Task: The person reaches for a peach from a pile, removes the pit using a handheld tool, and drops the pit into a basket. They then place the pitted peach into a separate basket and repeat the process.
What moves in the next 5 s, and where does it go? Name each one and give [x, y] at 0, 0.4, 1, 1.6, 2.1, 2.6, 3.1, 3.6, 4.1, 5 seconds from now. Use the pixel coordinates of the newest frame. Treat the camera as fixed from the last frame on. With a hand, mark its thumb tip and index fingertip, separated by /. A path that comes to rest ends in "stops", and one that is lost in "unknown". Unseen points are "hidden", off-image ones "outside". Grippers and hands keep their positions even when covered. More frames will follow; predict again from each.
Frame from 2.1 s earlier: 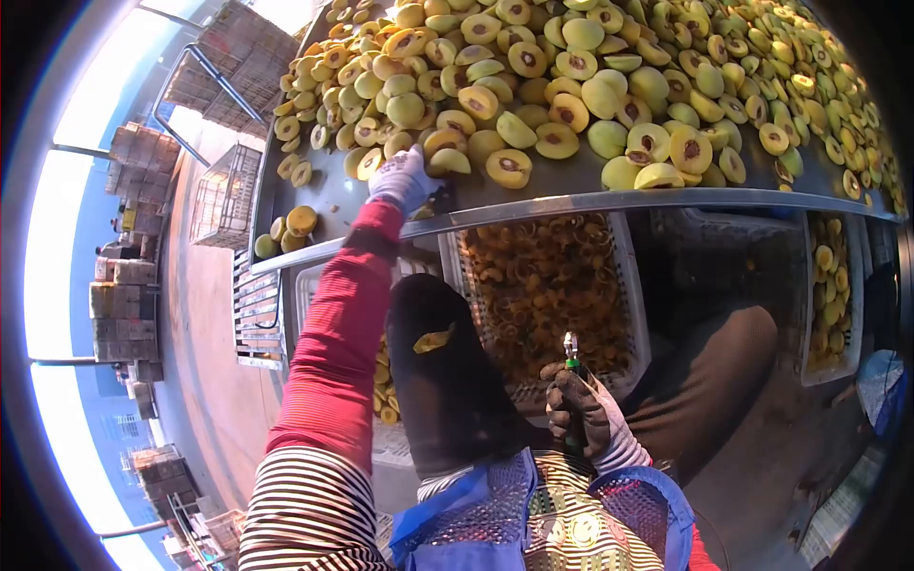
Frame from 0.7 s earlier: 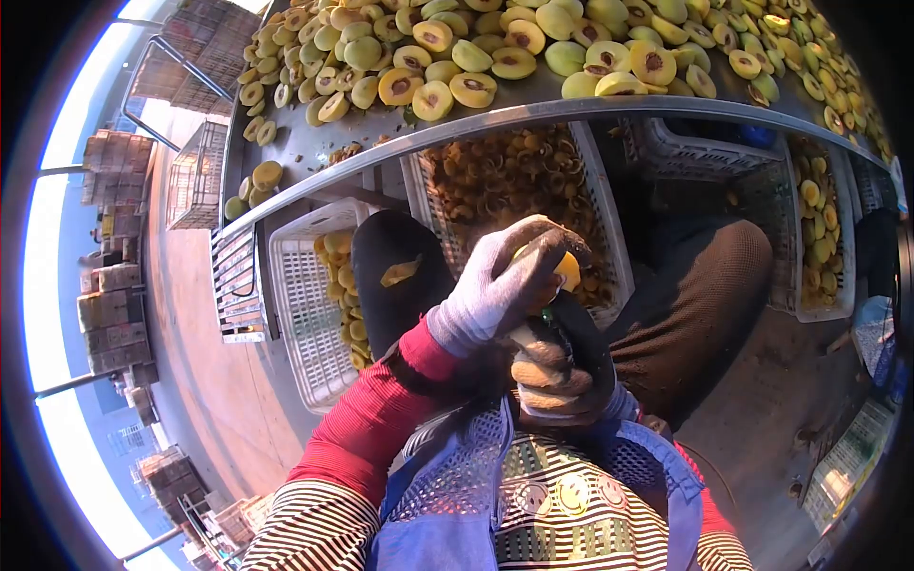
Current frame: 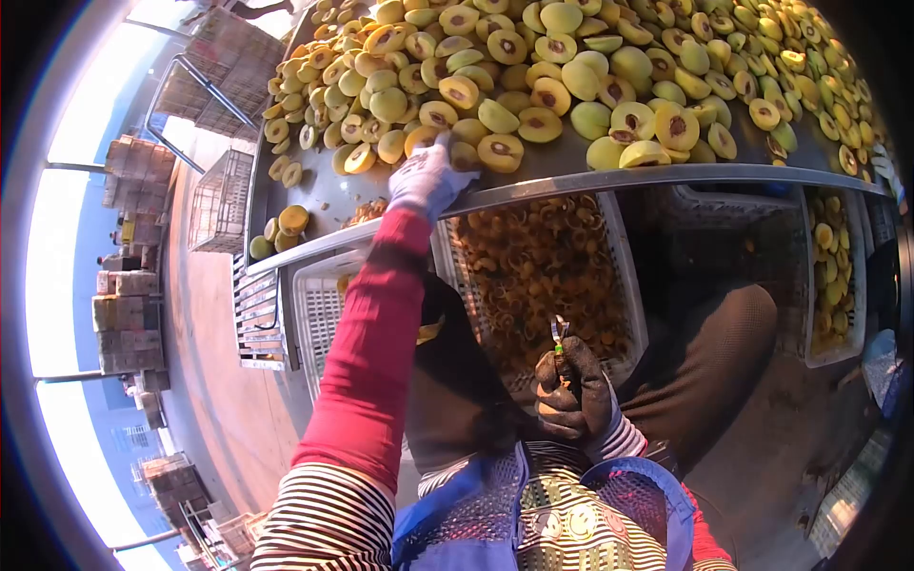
pitting tool with metal loop and green collar: [558, 345] [566, 320] [568, 343] [570, 365] [588, 314] [615, 326] [578, 362] [580, 367] [574, 393] [556, 353]
yellow peach half: [508, 229] [542, 279] [580, 343] [347, 294] hidden hidden hidden hidden hidden hidden
yellow peach half: [500, 151] [500, 151] [500, 151] [500, 151] [530, 147] [563, 312] [569, 347] [583, 352] [580, 351] hidden
left hand: [471, 171]/[439, 143] [545, 254]/[542, 243] [574, 313]/[590, 310] [355, 282]/[350, 270] [549, 162]/[530, 145] [582, 295]/[590, 287] [548, 320]/[572, 306] [580, 328]/[595, 321] [593, 342]/[596, 325] [449, 185]/[427, 163]
right hand: [575, 338]/[554, 379] [561, 346]/[557, 328] [571, 379]/[549, 391] [585, 354]/[570, 394] [589, 333]/[568, 343] [578, 340]/[593, 329] [568, 392]/[573, 366] [567, 401]/[577, 372] [590, 372]/[577, 423] [575, 342]/[555, 388]

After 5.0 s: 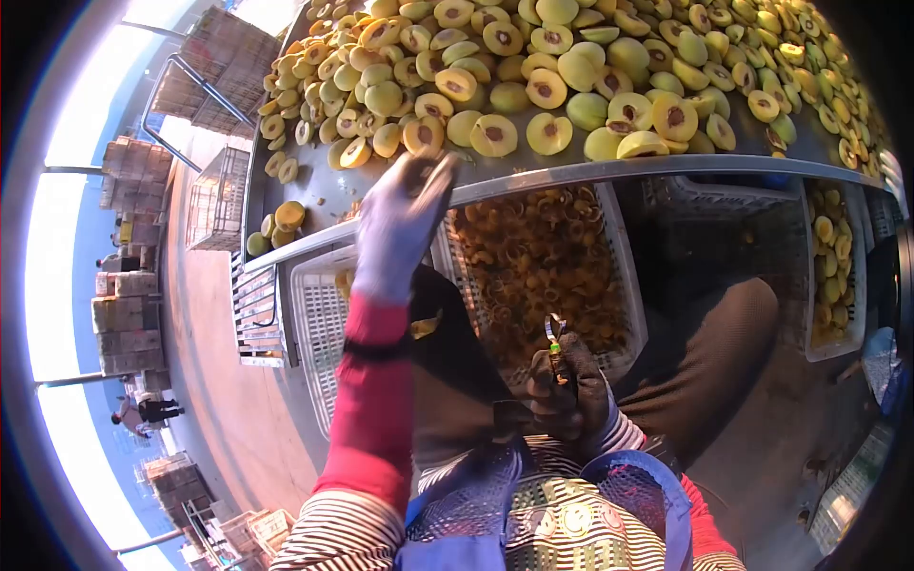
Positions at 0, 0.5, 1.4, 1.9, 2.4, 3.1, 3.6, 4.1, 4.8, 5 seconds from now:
pitting tool with metal loop and green collar: [554, 345] [636, 289] [601, 355] [570, 369] [571, 380] [568, 389] [566, 396] [553, 368] [538, 279] [578, 282]
yellow-green peach half: [493, 136] [556, 243] [551, 340] [559, 349] [566, 359] [589, 372] [577, 360] [342, 289] hidden hidden
orange-yellow peach half: [423, 136] [423, 136] [423, 136] [423, 136] [423, 136] [423, 136] [423, 136] [423, 136] [519, 222] [525, 289]
left hand: [444, 177]/[422, 156] [558, 260]/[559, 201] [555, 327]/[565, 314] [542, 324]/[568, 315] [563, 333]/[578, 333] [588, 349]/[599, 341] [565, 335]/[592, 346] [349, 289]/[351, 279] [524, 244]/[524, 188] [531, 312]/[529, 245]
right hand: [573, 335]/[554, 381] [616, 298]/[601, 298] [569, 359]/[588, 343] [562, 389]/[580, 354] [556, 402]/[563, 375] [559, 416]/[569, 386] [581, 381]/[577, 433] [570, 357]/[561, 396] [560, 291]/[527, 303] [565, 294]/[557, 278]

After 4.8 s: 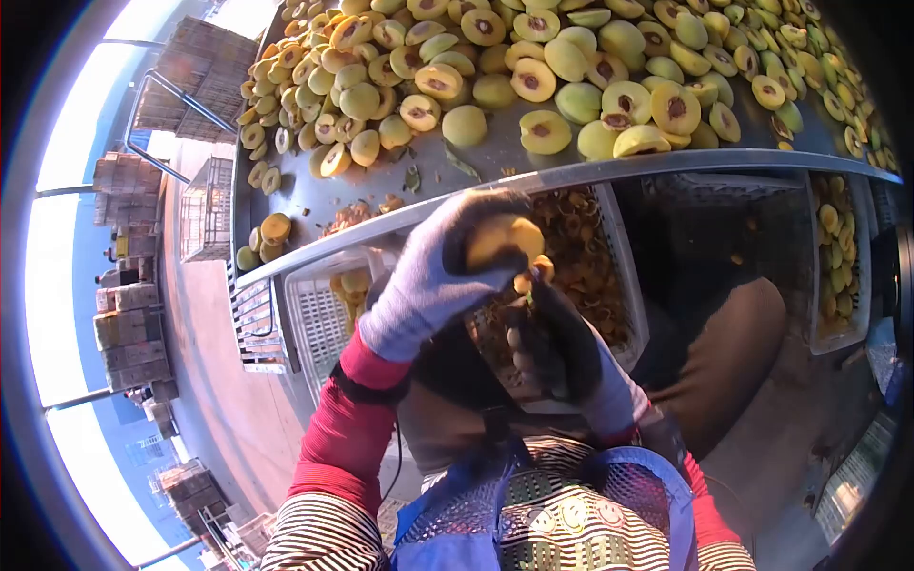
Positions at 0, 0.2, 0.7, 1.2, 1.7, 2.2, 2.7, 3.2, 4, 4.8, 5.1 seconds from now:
pitting tool with metal loop and green collar: [530, 297] [573, 300] [540, 370] [549, 381] [559, 383] [569, 386] [555, 347] [577, 321] [575, 393] [541, 352] [595, 314]
orange-yellow peach half: [506, 243] [514, 313] [505, 356] [524, 360] [542, 363] [488, 356] hidden hidden hidden hidden hidden
yellow peach half: [438, 81] [438, 81] [438, 81] [438, 81] [438, 81] [438, 81] [489, 164] [558, 303] [593, 381] hidden hidden
yellow-green peach half: [464, 126] [464, 126] [464, 126] [464, 126] [464, 126] [464, 126] [464, 126] [464, 126] [464, 126] [464, 126] [531, 211]
left hand: [512, 265]/[509, 202] [522, 337]/[518, 263] [483, 344]/[506, 312] [512, 349]/[528, 320] [554, 341]/[564, 326] [440, 336]/[473, 323] [473, 123]/[437, 89] [538, 258]/[548, 261] [585, 356]/[588, 329] [491, 160]/[450, 131] [541, 207]/[546, 167]
right hand: [553, 309]/[519, 321] [559, 315]/[550, 295] [535, 381]/[542, 351] [537, 406]/[546, 372] [560, 384]/[536, 403] [586, 371]/[579, 424] [570, 339]/[548, 379] [571, 354]/[572, 335] [591, 391]/[570, 428] [557, 355]/[537, 396] [590, 334]/[561, 365]

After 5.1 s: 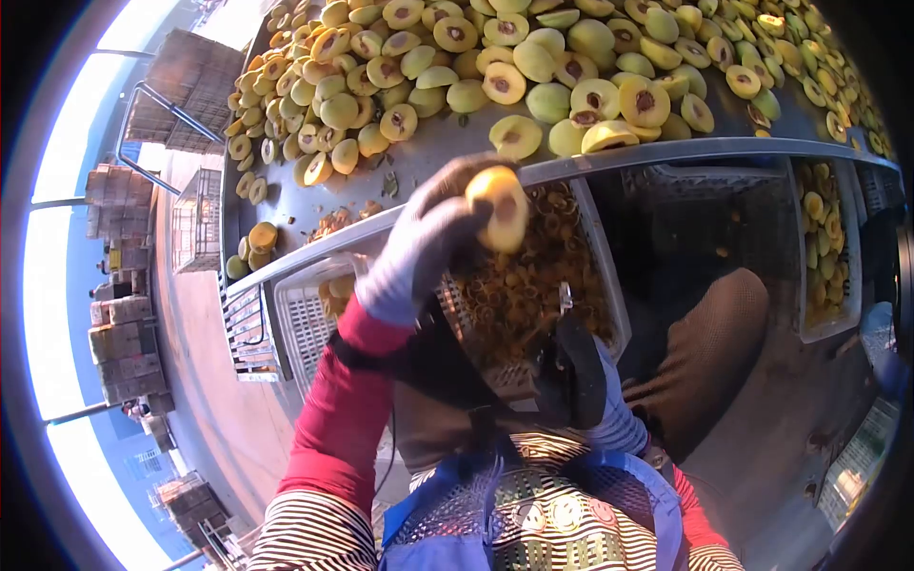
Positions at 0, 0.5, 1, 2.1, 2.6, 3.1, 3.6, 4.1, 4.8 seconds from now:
pitting tool with metal loop and green collar: [566, 307] [545, 351] [543, 402] [506, 325] [548, 244] [528, 271] [506, 289] [517, 358] [512, 406]
yellow-green peach half: [497, 208] [529, 308] [575, 334] [327, 334] hidden hidden hidden hidden hidden
orange-yellow peach half: hidden hidden hidden hidden hidden hidden [469, 266] [492, 335] [517, 368]
left hand: [498, 202]/[508, 165] [516, 305]/[534, 291] [542, 337]/[571, 339] [306, 320]/[302, 309] outside [396, 70]/[391, 50] [429, 246]/[479, 231] [464, 329]/[490, 298] [493, 345]/[520, 337]
right hand: [561, 327]/[534, 358] [526, 384]/[529, 354] [552, 380]/[556, 442] [517, 319]/[499, 362] [543, 245]/[530, 280] [519, 273]/[514, 294] [510, 309]/[501, 317] [512, 375]/[513, 349] [526, 390]/[506, 442]

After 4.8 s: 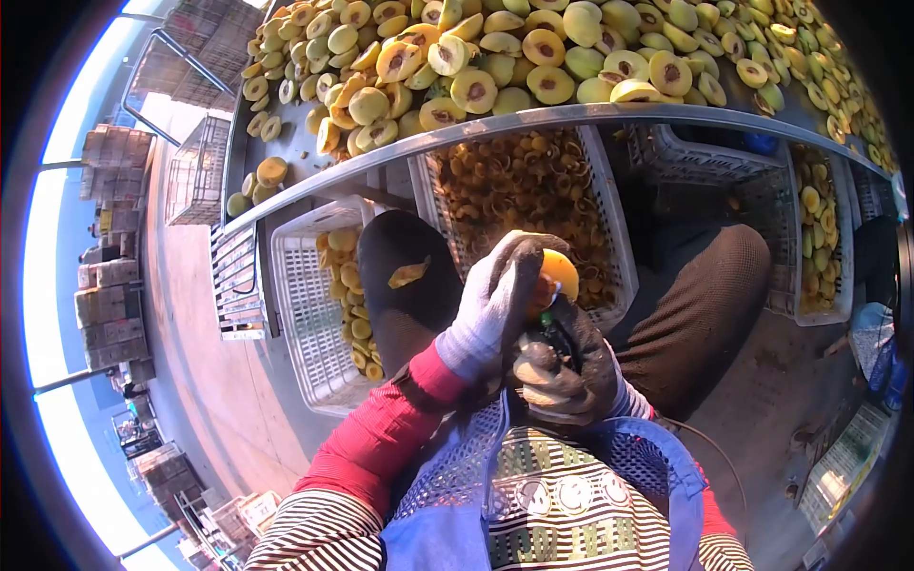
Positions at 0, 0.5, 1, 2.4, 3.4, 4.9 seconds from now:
pitting tool with metal loop and green collar: [547, 317] [557, 293] [533, 277] [559, 259] [586, 294] [555, 251]
orange-yellow peach half: [553, 277] [473, 264] hidden hidden hidden hidden
yellow peach half: [474, 90] [474, 90] [474, 90] [549, 226] [542, 264] hidden
yellow-green peach half: hidden hidden hidden [422, 101] [422, 101] [547, 213]
left hand: [534, 245]/[554, 251] [439, 241]/[463, 239] [462, 99]/[425, 71] [530, 201]/[536, 195] [535, 235]/[560, 237] [525, 190]/[540, 174]
right hand: [561, 301]/[541, 357] [572, 282]/[569, 325] [549, 271]/[525, 316] [547, 287]/[556, 257] [600, 281]/[596, 339] [536, 289]/[545, 250]

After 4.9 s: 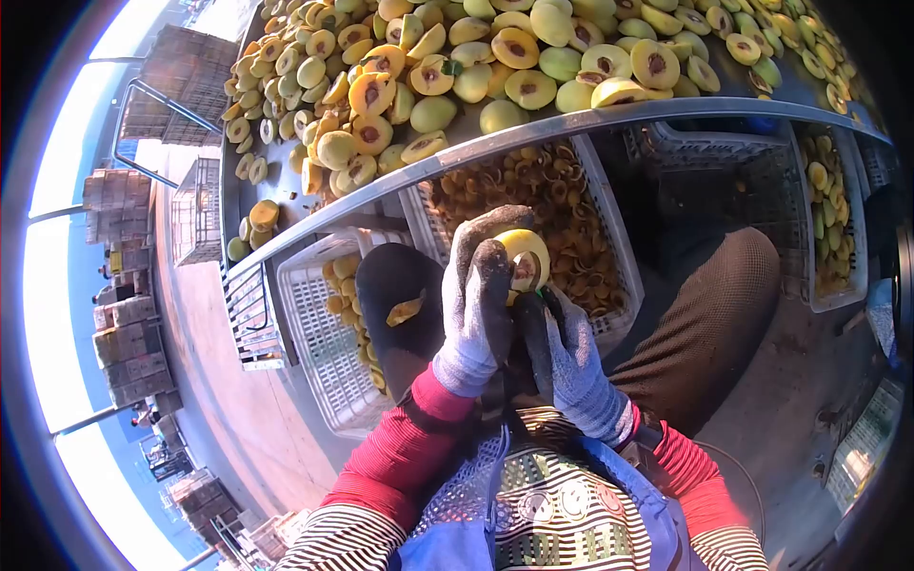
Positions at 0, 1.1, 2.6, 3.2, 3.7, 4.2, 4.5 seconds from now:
pitting tool with metal loop and green collar: [540, 290] [572, 307] hidden [548, 362] [523, 382] [527, 342] [509, 361]
yellow-green peach half: [521, 263] [526, 300] [562, 323] [558, 319] [531, 334] [354, 328] hidden
left hand: [491, 246]/[514, 214] [524, 295]/[532, 267] [550, 303]/[567, 297] [542, 295]/[564, 300] [536, 325]/[550, 319] [335, 315]/[357, 299] [331, 223]/[312, 211]
right hand: [524, 330]/[529, 292] [546, 322]/[564, 297] [540, 391]/[531, 380] [567, 345]/[552, 402] [539, 362]/[536, 417] [546, 325]/[531, 371] [530, 349]/[500, 395]

